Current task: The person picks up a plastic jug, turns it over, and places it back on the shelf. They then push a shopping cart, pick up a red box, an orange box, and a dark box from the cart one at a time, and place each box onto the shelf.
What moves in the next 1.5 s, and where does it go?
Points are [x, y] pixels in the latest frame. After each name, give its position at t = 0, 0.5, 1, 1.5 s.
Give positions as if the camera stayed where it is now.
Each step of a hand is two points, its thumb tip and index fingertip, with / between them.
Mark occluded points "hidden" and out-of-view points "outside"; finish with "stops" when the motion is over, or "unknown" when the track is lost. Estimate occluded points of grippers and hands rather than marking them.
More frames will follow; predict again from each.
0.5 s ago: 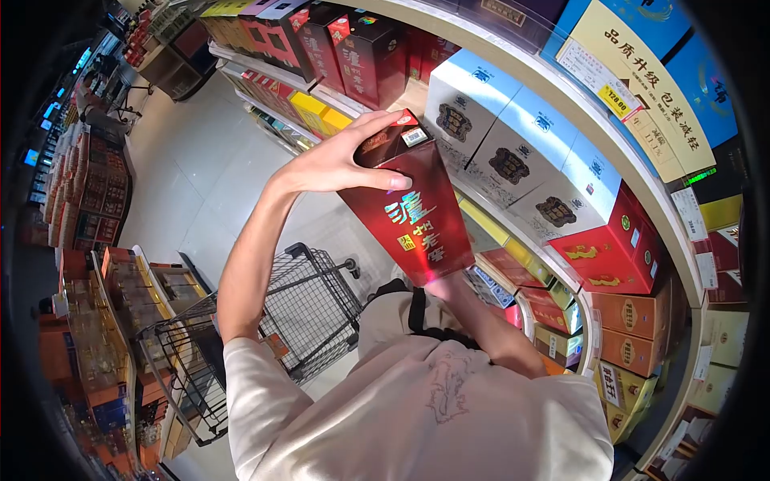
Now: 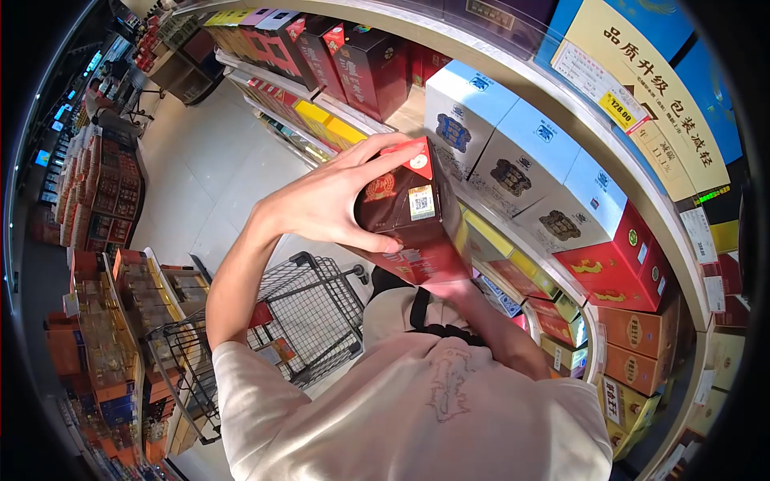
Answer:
dark red liquor box: [413, 214] [387, 182] [365, 174] [346, 139]
left hand: [388, 246]/[422, 145] [345, 223]/[408, 113] [324, 165]/[373, 105] [299, 155]/[327, 67]
right hand: [441, 238]/[411, 222] [411, 193]/[394, 180] [391, 162]/[376, 154] [374, 155]/[358, 148]

